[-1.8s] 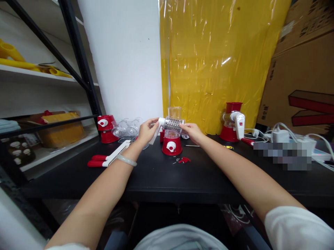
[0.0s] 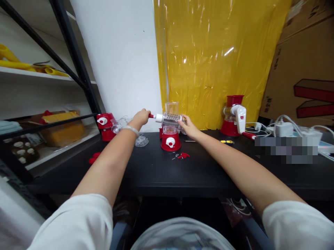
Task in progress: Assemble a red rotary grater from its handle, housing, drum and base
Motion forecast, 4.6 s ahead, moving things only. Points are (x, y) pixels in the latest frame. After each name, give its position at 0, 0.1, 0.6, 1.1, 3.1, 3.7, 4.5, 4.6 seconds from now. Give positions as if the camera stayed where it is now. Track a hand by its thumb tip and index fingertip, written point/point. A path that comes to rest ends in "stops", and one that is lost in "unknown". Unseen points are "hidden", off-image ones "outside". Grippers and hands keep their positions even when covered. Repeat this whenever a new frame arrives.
white crank handle with red grip: (156, 117) (155, 122) (152, 120) (156, 106) (152, 128) stops
red food pusher: hidden hidden hidden hidden hidden (172, 89) (165, 97) (165, 98)
left hand: (150, 118)/(151, 117) (148, 128)/(148, 126) (144, 123)/(144, 121) (149, 101)/(152, 96) (156, 138)/(156, 132) stops
right hand: (177, 121)/(180, 114) (177, 121)/(180, 114) (178, 121)/(180, 114) (177, 121)/(179, 114) (167, 112)/(167, 113) (171, 82)/(173, 83) (161, 93)/(162, 95) (161, 93)/(162, 95)

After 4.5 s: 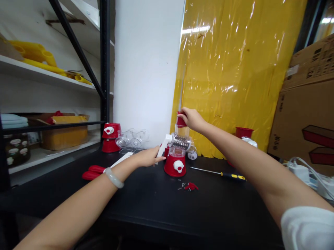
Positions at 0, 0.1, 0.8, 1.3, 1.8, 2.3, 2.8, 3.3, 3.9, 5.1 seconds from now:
red food pusher: (182, 119) (182, 119) (183, 116) (183, 117) (187, 119) (187, 119) (186, 121) (185, 125) (185, 129) (185, 131)
left hand: (166, 158)/(165, 151) (167, 158)/(165, 151) (179, 113)/(181, 117) (181, 112)/(179, 116) (184, 116)/(181, 115) (181, 118)/(180, 118) (181, 118)/(178, 117) (183, 116)/(180, 118) (184, 123)/(181, 122) (184, 125)/(181, 126)
right hand: (179, 115)/(179, 116) (179, 115)/(179, 117) (188, 108)/(186, 111) (188, 110)/(185, 109) (183, 122)/(190, 110) (187, 122)/(195, 109) (189, 124)/(192, 110) (189, 125)/(188, 117) (188, 126)/(186, 121) (188, 127)/(186, 124)

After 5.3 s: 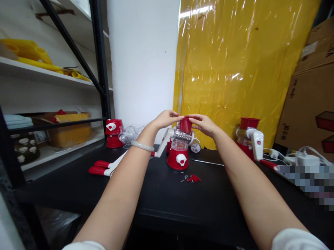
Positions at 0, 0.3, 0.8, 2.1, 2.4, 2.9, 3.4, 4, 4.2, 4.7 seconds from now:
white crank handle with red grip: (163, 143) (163, 143) (163, 143) (163, 143) (163, 143) (163, 143) (164, 149) (168, 152) (174, 154) (192, 149)
red food pusher: (186, 124) (186, 124) (186, 124) (185, 123) (185, 123) (183, 123) (182, 123) (181, 121) (182, 121) (191, 119)
left hand: (185, 118)/(182, 120) (184, 118)/(183, 120) (184, 121)/(182, 120) (184, 124)/(181, 118) (184, 132)/(184, 121) (178, 142)/(183, 134) (182, 137)/(177, 136) (184, 135)/(182, 131) (186, 135)/(182, 133) (191, 132)/(186, 127)
right hand: (189, 120)/(186, 117) (188, 123)/(186, 117) (188, 123)/(186, 117) (189, 123)/(186, 117) (188, 123)/(186, 117) (187, 121)/(188, 129) (185, 122)/(189, 127) (177, 123)/(180, 126) (177, 124)/(181, 124) (189, 121)/(190, 120)

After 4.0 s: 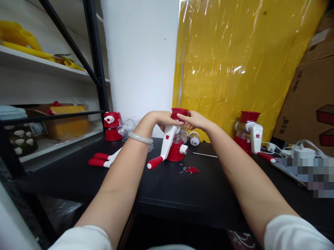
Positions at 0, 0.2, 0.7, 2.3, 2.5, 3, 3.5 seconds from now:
red rotary grater body: (176, 141) (176, 142) (184, 138) (225, 132) stops
white crank handle with red grip: (167, 144) (173, 146) (192, 141) (241, 135) (238, 137) (238, 138) (236, 139)
red food pusher: (180, 114) (181, 114) (190, 111) (233, 111) (229, 112) stops
left hand: (183, 128)/(181, 124) (185, 127)/(182, 126) (190, 125)/(185, 120) (229, 145)/(225, 136) (228, 144)/(224, 136) (212, 143)/(210, 130) (183, 132)/(181, 125)
right hand: (177, 115)/(180, 119) (176, 116)/(180, 117) (189, 114)/(190, 113) (226, 116)/(236, 119) (218, 124)/(228, 126) stops

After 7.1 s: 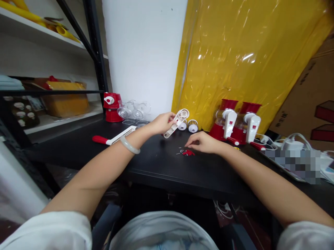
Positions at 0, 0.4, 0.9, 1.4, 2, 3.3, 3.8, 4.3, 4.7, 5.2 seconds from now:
white crank handle with red grip: (175, 124) (173, 120) (172, 122) (178, 128) (184, 136) (182, 141) stops
small red clip: hidden hidden (194, 148) (192, 135) (193, 131) (190, 137) (188, 138) hidden hidden hidden
left hand: (176, 122)/(177, 119) (175, 115)/(175, 119) (178, 120)/(173, 119) (179, 119)/(186, 126) (186, 126)/(189, 142) (189, 132)/(190, 141) (191, 132)/(187, 134) stops
right hand: (189, 147)/(186, 148) (192, 150)/(187, 152) (196, 146)/(193, 146) (197, 136)/(191, 132) (198, 135)/(193, 131) (191, 141)/(189, 134) stops

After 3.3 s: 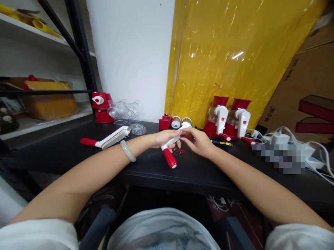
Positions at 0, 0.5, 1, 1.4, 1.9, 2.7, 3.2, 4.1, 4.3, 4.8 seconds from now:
left hand: (181, 131)/(182, 139) (183, 130)/(179, 132) (183, 132)/(179, 133) (183, 132)/(180, 134) (184, 132)/(181, 134) (185, 132)/(180, 134) (184, 134)/(181, 136) (183, 131)/(183, 132) (182, 131)/(184, 135) (183, 136)/(184, 140)
right hand: (183, 140)/(181, 132) (184, 140)/(180, 132) (182, 141)/(180, 131) (183, 140)/(180, 131) (184, 139)/(181, 131) (183, 140)/(181, 131) (182, 141)/(181, 132) (184, 136)/(186, 130) stops

